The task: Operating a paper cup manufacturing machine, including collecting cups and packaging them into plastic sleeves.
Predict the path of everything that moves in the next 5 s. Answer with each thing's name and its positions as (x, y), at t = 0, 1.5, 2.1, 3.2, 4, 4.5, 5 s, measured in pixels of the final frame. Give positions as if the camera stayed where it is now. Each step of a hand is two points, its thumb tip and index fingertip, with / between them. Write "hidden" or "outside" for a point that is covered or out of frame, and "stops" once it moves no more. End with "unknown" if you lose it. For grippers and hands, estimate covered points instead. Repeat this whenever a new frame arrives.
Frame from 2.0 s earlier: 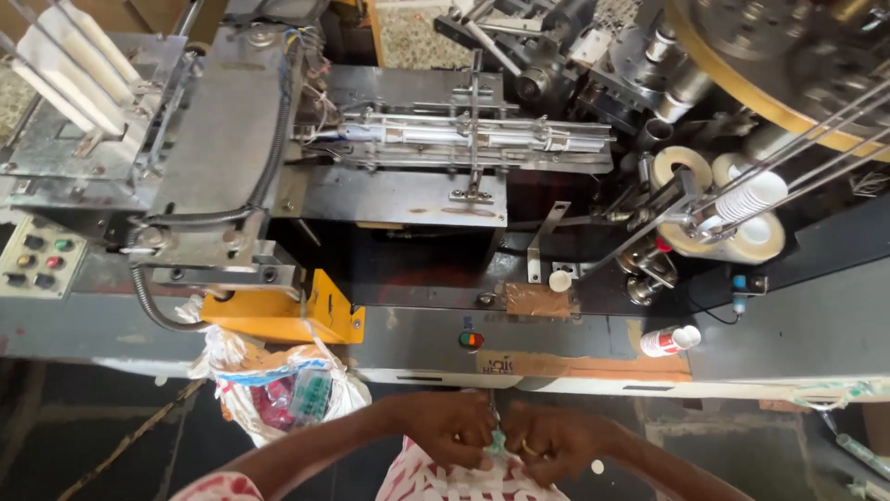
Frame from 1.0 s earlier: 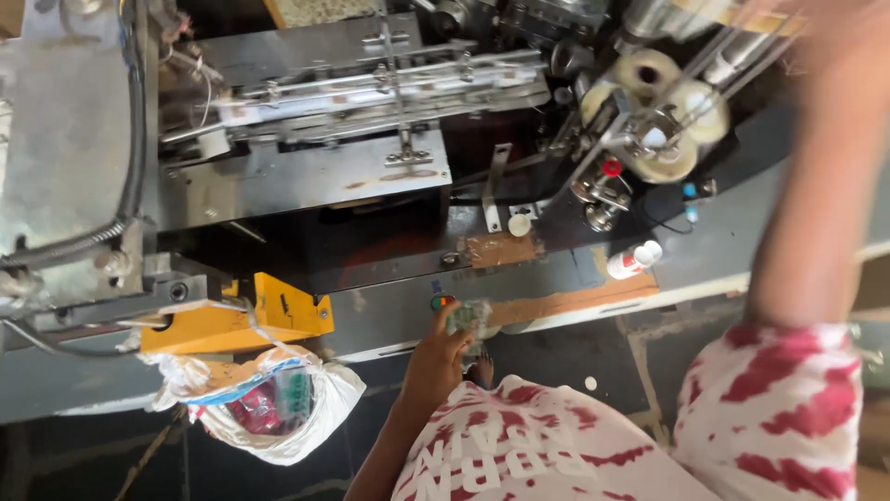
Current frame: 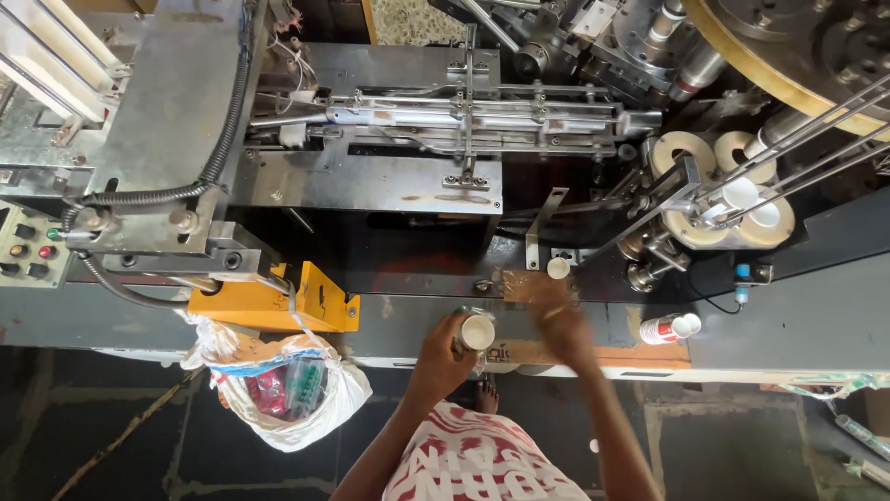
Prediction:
clear plastic sleeve with green print: (473, 348) (470, 340) (479, 326) (492, 331) (494, 334) (491, 333) (484, 330)
short stack of white paper cups: (736, 196) hidden (489, 319) (494, 311) (493, 312) stops
short stack of white paper cups: hidden hidden (756, 190) (756, 190) (756, 190) (760, 182) (618, 244)
left hand: (478, 350)/(470, 314) (477, 341)/(467, 307) (497, 340)/(485, 307) (495, 333)/(484, 299) (495, 334)/(485, 300) (492, 335)/(483, 301) (485, 331)/(475, 296)
right hand: (552, 301)/(554, 289) (850, 170)/(874, 141) (486, 350)/(489, 331) (610, 310)/(582, 301) (702, 270)/(710, 246) (723, 194)/(757, 164) outside

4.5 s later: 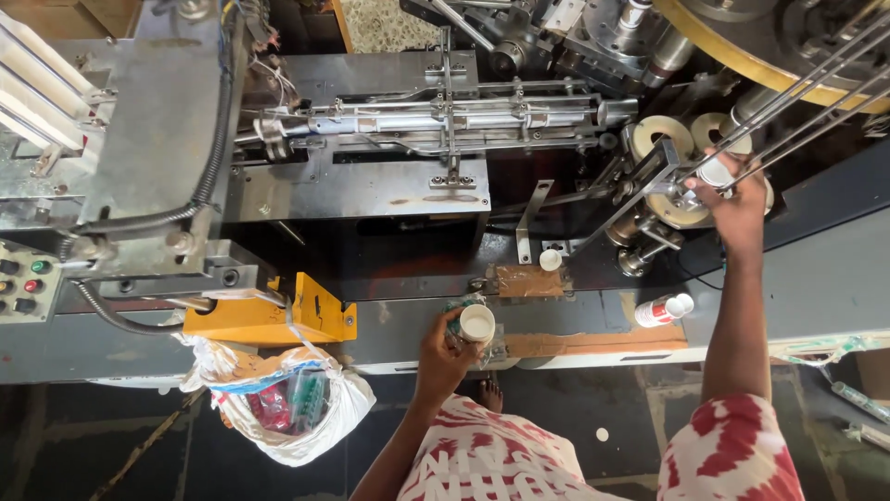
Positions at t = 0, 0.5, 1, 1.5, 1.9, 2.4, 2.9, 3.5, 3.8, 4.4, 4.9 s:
short stack of white paper cups: (716, 173) (590, 245) (468, 315) (478, 322) (480, 323) (477, 323) (481, 326) (480, 329) stops
right hand: (685, 187)/(712, 156) (831, 96)/(840, 66) (466, 346)/(467, 328) (476, 355)/(473, 328) (478, 358)/(473, 327) (690, 206)/(751, 193) (682, 179)/(721, 150) (688, 178)/(730, 158) stops

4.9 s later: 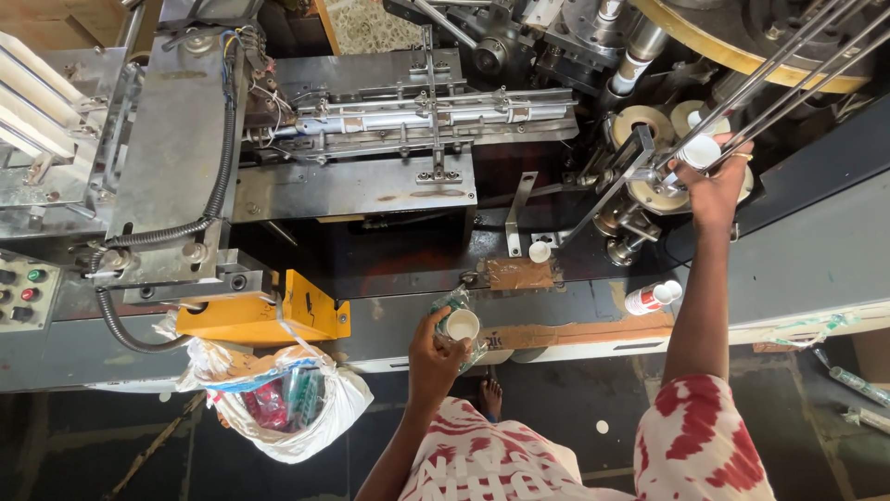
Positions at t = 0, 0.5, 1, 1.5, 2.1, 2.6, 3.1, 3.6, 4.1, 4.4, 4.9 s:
clear plastic sleeve with green print: (460, 337) (460, 335) (466, 337) (465, 337) (464, 335) (461, 336) (462, 336) (464, 335) (472, 337) (489, 338) (488, 339)
short stack of white paper cups: (462, 326) (462, 324) (466, 325) (465, 324) (463, 322) (462, 324) (463, 325) (468, 325) (476, 326) (494, 327) (493, 331)
left hand: (465, 341)/(450, 310) (466, 340)/(450, 309) (470, 340)/(455, 308) (469, 339)/(455, 308) (467, 338)/(451, 307) (464, 340)/(450, 310) (465, 339)/(450, 310) (470, 340)/(458, 310) (479, 342)/(466, 310) (495, 345)/(485, 312) (495, 348)/(485, 314)

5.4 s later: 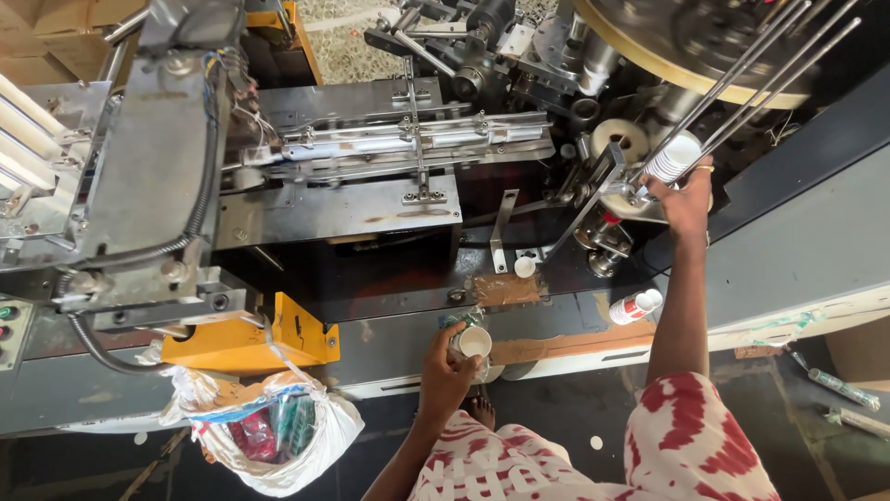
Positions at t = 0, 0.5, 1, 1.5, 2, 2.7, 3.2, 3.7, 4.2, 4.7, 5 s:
stack of white paper cups: (673, 159) (716, 113) (495, 256) (457, 327) stops
left hand: (478, 359)/(465, 325) (475, 357)/(463, 323) (471, 344)/(454, 313) (462, 345)/(444, 315) stops
right hand: (645, 177)/(677, 152) (696, 141)/(723, 103) (506, 293)/(506, 226) (563, 265)/(564, 253) (635, 200)/(649, 191) (635, 191)/(647, 189) (635, 187)/(649, 186) (638, 191)/(650, 187) (636, 192)/(649, 185) (637, 190)/(652, 178) (637, 193)/(648, 188)

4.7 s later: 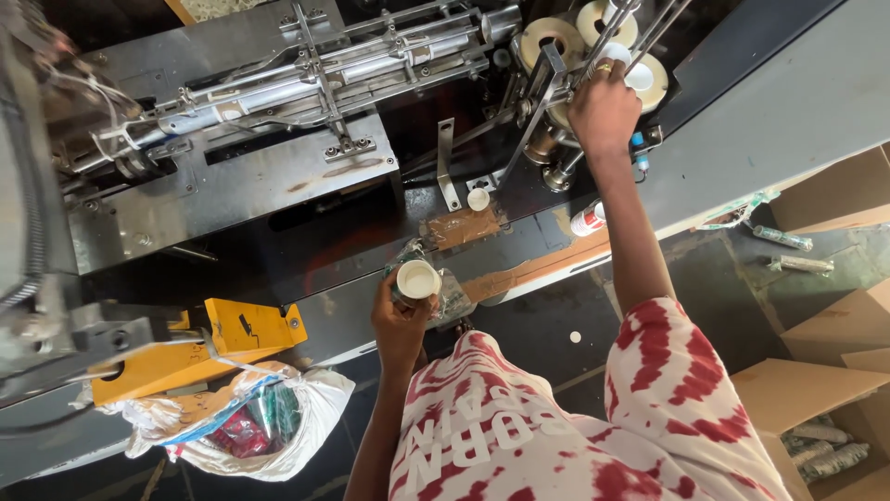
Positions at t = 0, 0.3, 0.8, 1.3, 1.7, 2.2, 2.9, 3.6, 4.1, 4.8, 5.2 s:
clear plastic sleeve with green print: (426, 291) (427, 289) (424, 288) (423, 292) (419, 301) (417, 276) (452, 268) (386, 325) (391, 291) (545, 336) (433, 315)
short stack of white paper cups: (613, 58) (613, 58) (613, 62) (505, 165) (395, 270) hidden hidden hidden hidden hidden hidden
left hand: (430, 296)/(406, 269) (431, 295)/(405, 268) (428, 295)/(405, 267) (430, 294)/(408, 268) (421, 294)/(393, 272) (477, 329)/(464, 272) (451, 294)/(442, 270) (452, 298)/(438, 290) (447, 310)/(440, 292) (450, 310)/(458, 300) (424, 306)/(423, 291)
right hand: (591, 85)/(605, 67) (590, 88)/(602, 81) (592, 90)/(602, 87) outside (429, 270)/(423, 270) (440, 292)/(424, 275) (488, 225)/(511, 237) (462, 312)/(446, 265) (468, 294)/(456, 282) (471, 279)/(463, 276) (437, 306)/(424, 294)

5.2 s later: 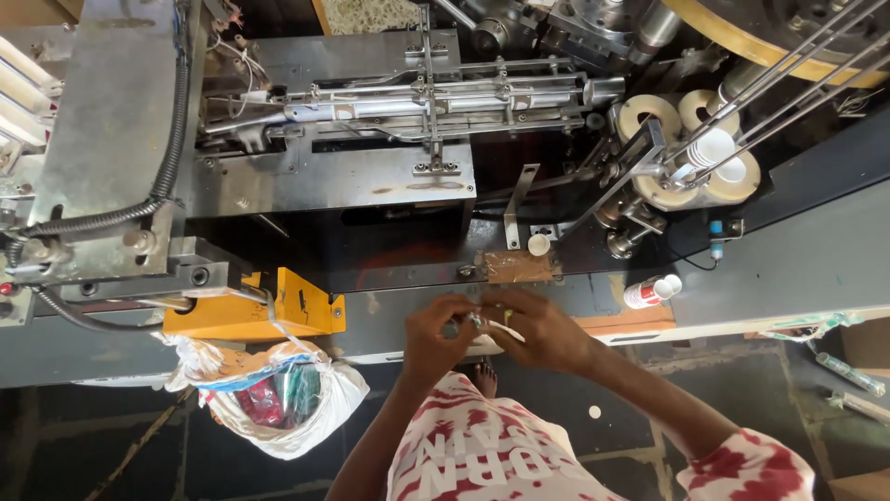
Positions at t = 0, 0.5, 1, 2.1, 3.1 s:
clear plastic sleeve with green print: (483, 331) (473, 317) (474, 302) (509, 311) (596, 458)
left hand: (475, 321)/(478, 307) (460, 307)/(460, 293) (456, 305)/(456, 296) (481, 311)/(487, 317) (646, 465)/(629, 475)
right hand: (489, 324)/(480, 310) (469, 303)/(465, 292) (464, 316)/(466, 298) (491, 326)/(489, 325) (701, 469)/outside

